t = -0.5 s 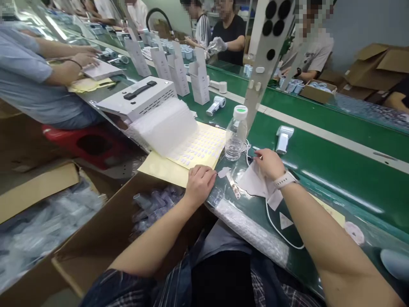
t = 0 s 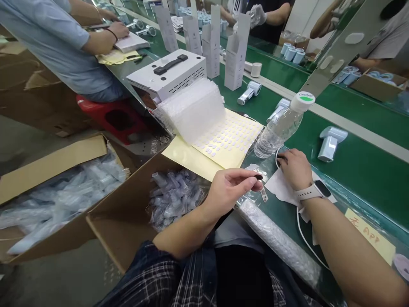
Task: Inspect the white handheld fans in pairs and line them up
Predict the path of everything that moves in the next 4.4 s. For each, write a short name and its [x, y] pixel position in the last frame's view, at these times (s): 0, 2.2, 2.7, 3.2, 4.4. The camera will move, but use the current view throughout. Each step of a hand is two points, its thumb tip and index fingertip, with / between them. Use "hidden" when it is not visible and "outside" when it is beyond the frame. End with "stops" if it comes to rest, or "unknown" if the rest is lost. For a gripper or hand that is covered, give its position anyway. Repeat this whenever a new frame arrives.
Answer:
white handheld fan: [331, 143] [331, 143] [328, 126] [337, 143] outside
white handheld fan: [279, 109] hidden hidden [310, 142] [341, 205]
white charging cable: [302, 232] [299, 233] [299, 233] [299, 233] [309, 250]
right hand: [280, 158]/[276, 157] [341, 175]/[340, 175] [306, 134]/[314, 134] [312, 157]/[315, 154] [334, 269]/[321, 260]

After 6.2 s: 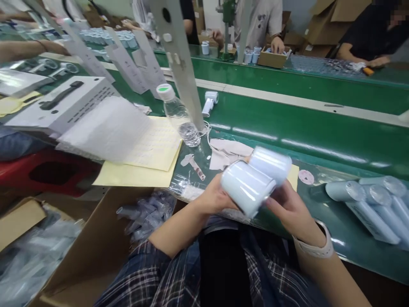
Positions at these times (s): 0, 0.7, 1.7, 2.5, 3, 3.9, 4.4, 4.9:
white handheld fan: [270, 166] [307, 189] [285, 185] [283, 187] [255, 182] [207, 174] [214, 191] [221, 177]
white handheld fan: [246, 188] [252, 172] [243, 170] [242, 173] [238, 183] [193, 180] [208, 187] [206, 186]
white wiping cloth: [227, 153] [227, 153] [227, 153] [227, 153] [227, 153] [235, 158] [230, 181] [220, 155]
left hand: [242, 195]/[245, 166] [264, 197]/[260, 181] [251, 188]/[247, 178] [249, 186]/[244, 176] [248, 197]/[238, 191] [175, 174]/[204, 190] [187, 180]/[215, 196] [189, 185]/[215, 194]
right hand: [262, 194]/[265, 168] [293, 205]/[285, 191] [278, 195]/[271, 189] [274, 197]/[270, 188] unknown

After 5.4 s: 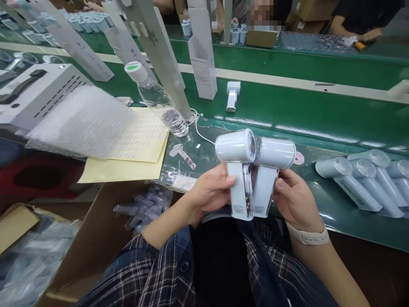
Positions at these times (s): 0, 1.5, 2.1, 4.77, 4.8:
white handheld fan: [270, 169] [269, 163] [286, 174] [373, 196] [362, 180]
white handheld fan: [238, 167] [230, 162] [241, 170] [175, 162] [192, 168]
left hand: [239, 176]/[248, 166] [237, 166]/[238, 144] [248, 182]/[249, 159] [200, 162]/[215, 152] [205, 163]/[225, 154]
right hand: [275, 177]/[266, 165] [277, 163]/[273, 153] [264, 181]/[271, 165] [351, 196]/[345, 160] [328, 186]/[329, 156]

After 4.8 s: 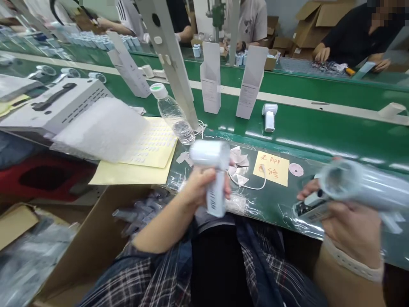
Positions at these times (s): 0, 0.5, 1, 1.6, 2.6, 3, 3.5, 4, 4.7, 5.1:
white handheld fan: [351, 189] [344, 179] stops
white handheld fan: [213, 171] [262, 185] [296, 179] hidden [324, 179] stops
white handheld fan: [270, 116] [270, 116] [270, 116] hidden [202, 156] [196, 155] [214, 172] [225, 175] [226, 178] [226, 174]
white charging cable: [238, 184] [238, 184] [238, 184] [238, 184] [198, 153] [196, 150] [212, 155] stops
left hand: [216, 169]/[231, 162] [264, 185]/[251, 156] [215, 160]/[206, 139] [209, 174]/[216, 169] [233, 174]/[226, 154] [233, 174]/[225, 155] [249, 206]/[242, 180] [246, 205]/[243, 182] [245, 207]/[244, 181] [244, 205]/[243, 176]
right hand: [324, 194]/[326, 168] [262, 199]/[261, 168] [294, 187]/[311, 171] unknown

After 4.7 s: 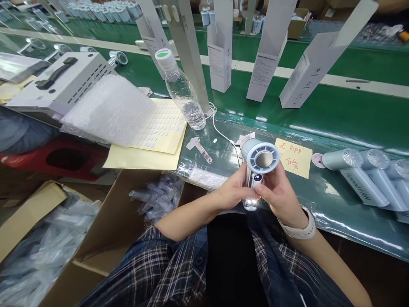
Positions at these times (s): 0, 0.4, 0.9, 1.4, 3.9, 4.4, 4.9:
white handheld fan: [258, 171] [264, 166] hidden [364, 196] [362, 156] [318, 168] [264, 165]
bubble wrap bag: hidden hidden hidden hidden [108, 107] [205, 148] [201, 147]
left hand: [263, 200]/[261, 172] [265, 198]/[260, 166] [267, 203]/[289, 190] [257, 199]/[262, 175] [96, 127]/[76, 124] [229, 142]/[229, 145] unknown
right hand: [252, 184]/[263, 146] [281, 167]/[281, 146] [334, 174]/[314, 151] [357, 181]/[313, 149] [312, 164]/[291, 162] [287, 175]/[278, 165] [264, 185]/[265, 170]

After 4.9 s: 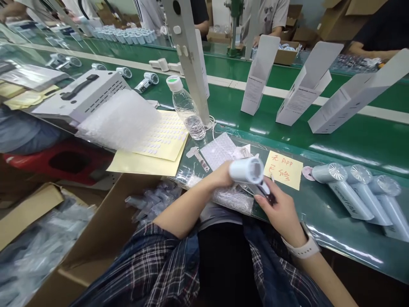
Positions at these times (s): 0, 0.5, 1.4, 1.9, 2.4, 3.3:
white handheld fan: [251, 174] [241, 172] [241, 152] [247, 179] [287, 172] [371, 79]
bubble wrap bag: [200, 156] [197, 155] [212, 129] [231, 190] [287, 172] [367, 80]
right hand: [256, 194]/[258, 180] [249, 187]/[249, 175] [250, 176]/[254, 180] [269, 194]/[270, 203] [289, 162]/[285, 165] [381, 73]/[393, 70]

